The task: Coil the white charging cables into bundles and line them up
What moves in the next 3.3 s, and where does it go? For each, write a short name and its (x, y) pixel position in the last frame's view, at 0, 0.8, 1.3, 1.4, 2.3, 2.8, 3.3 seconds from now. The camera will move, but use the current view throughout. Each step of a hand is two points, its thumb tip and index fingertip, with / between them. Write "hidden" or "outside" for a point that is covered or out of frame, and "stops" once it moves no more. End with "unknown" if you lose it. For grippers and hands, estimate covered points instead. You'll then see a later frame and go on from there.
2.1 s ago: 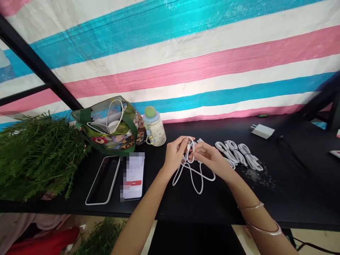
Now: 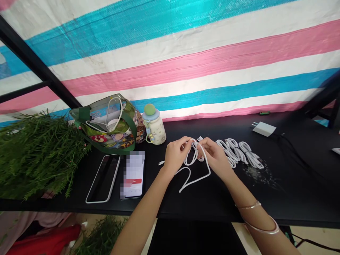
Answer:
white charging cable: (192, 160) (194, 158) (199, 153) (200, 153) (200, 157) (197, 159) (196, 159)
left hand: (191, 141)/(194, 143) (195, 146)/(202, 147) (197, 146)/(201, 142) (198, 149)/(200, 142) (190, 142)/(195, 144) (188, 141)/(193, 142) (186, 140)/(191, 140)
right hand: (194, 145)/(197, 150) (193, 145)/(193, 147) (209, 138)/(209, 139) (210, 138)/(211, 138) (212, 136)/(211, 139) (206, 138)/(206, 143) (204, 139)/(205, 143)

